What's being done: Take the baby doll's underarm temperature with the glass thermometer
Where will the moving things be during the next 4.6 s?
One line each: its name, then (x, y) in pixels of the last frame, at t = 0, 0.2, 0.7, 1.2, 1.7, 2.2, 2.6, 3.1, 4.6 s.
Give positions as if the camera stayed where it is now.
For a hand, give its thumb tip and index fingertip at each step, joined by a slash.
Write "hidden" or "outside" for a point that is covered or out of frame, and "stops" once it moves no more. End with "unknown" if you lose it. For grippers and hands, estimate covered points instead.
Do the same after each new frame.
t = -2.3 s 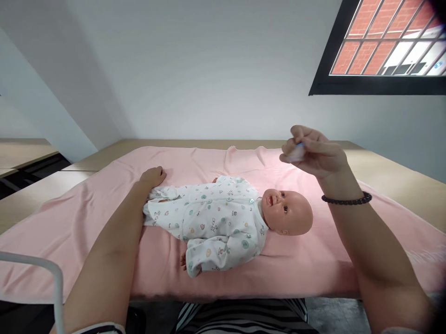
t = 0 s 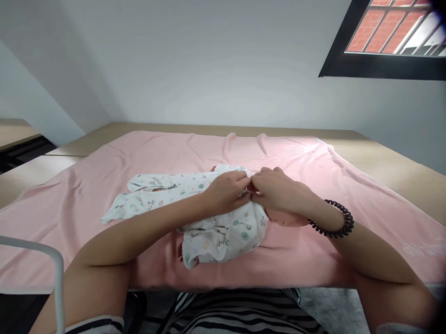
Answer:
white patterned baby onesie: (215, 218) (214, 219) (214, 218) (212, 214) (212, 214) (211, 213) stops
left hand: (247, 192)/(245, 194) (247, 192)/(246, 195) (242, 191)/(239, 197) (227, 185)/(221, 193) (221, 185)/(220, 192) (221, 185)/(214, 191) (222, 189)/(214, 192) (222, 193)/(212, 194) (225, 190)/(225, 192)
right hand: (259, 192)/(266, 197) (262, 191)/(265, 200) (260, 188)/(261, 200) (263, 192)/(257, 204) (265, 190)/(258, 198) (263, 191)/(254, 198) (260, 193)/(255, 201) (259, 192)/(251, 197) (262, 195)/(257, 199)

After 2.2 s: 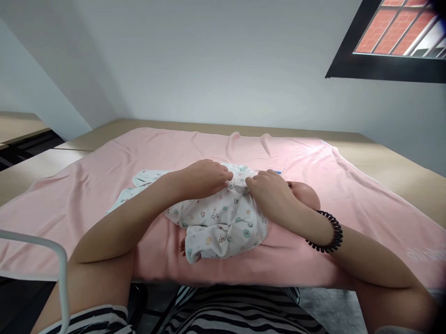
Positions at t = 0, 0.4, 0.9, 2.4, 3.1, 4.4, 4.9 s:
left hand: (224, 183)/(217, 188) (225, 186)/(218, 189) (225, 191)/(215, 191) (228, 188)/(228, 190) (224, 181)/(223, 192) (228, 185)/(231, 188) (229, 184)/(227, 187)

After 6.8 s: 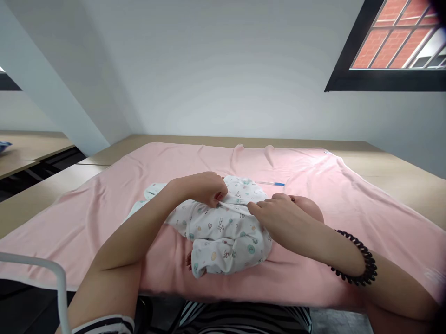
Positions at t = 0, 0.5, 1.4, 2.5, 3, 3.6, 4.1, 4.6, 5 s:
left hand: (212, 200)/(214, 204) (213, 204)/(210, 205) (204, 217)/(204, 220) (197, 216)/(209, 216) unknown
right hand: (272, 217)/(265, 224) (273, 215)/(266, 223) (273, 220)/(273, 225) (271, 219)/(266, 225) (273, 222)/(268, 225) (267, 209)/(263, 210) (266, 190)/(263, 187) (279, 182)/(276, 179) (283, 180)/(281, 181)

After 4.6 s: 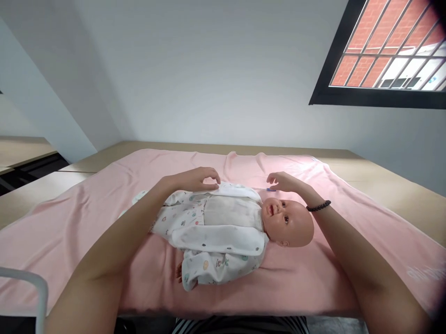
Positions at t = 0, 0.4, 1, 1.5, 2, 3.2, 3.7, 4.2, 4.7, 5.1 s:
glass thermometer with blue end: (263, 189) (261, 186) (249, 193) (246, 195) (246, 194) (247, 195) (245, 194) (246, 194) hidden hidden
left hand: (219, 187)/(220, 186) (233, 195)/(230, 198) (232, 187)/(231, 191) (233, 192)/(232, 195) (235, 188)/(234, 190) (218, 170)/(221, 184) (218, 173)/(216, 189) (219, 179)/(216, 190) (211, 186)/(213, 191) (204, 186)/(199, 197)
right hand: (271, 188)/(268, 185) (275, 186)/(273, 186) (267, 188)/(270, 191) (262, 195)/(259, 196) (259, 191)/(255, 191) (258, 197)/(250, 197) (260, 199)/(245, 197) (257, 196)/(244, 191) (263, 196)/(249, 194) (266, 210)/(251, 210)

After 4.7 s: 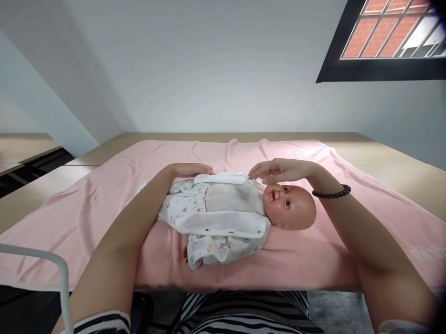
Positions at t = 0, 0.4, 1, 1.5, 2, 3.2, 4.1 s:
left hand: (212, 174)/(214, 180) (205, 174)/(201, 186) (199, 193)/(198, 187) (200, 195)/(202, 187) (195, 228)/(197, 211) (187, 195)/(188, 196) (227, 173)/(226, 179)
right hand: (264, 182)/(250, 180) (267, 196)/(252, 196) (261, 201)/(249, 200) (260, 208)/(251, 204) (263, 230)/(253, 235) (254, 192)/(267, 194) (259, 168)/(247, 173)

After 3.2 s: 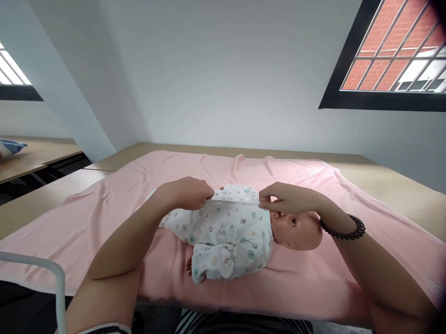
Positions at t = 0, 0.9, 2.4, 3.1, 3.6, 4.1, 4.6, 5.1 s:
left hand: (197, 204)/(198, 205) (234, 186)/(232, 192) stops
right hand: (261, 206)/(274, 209) (266, 183)/(254, 187) (270, 184)/(251, 189) stops

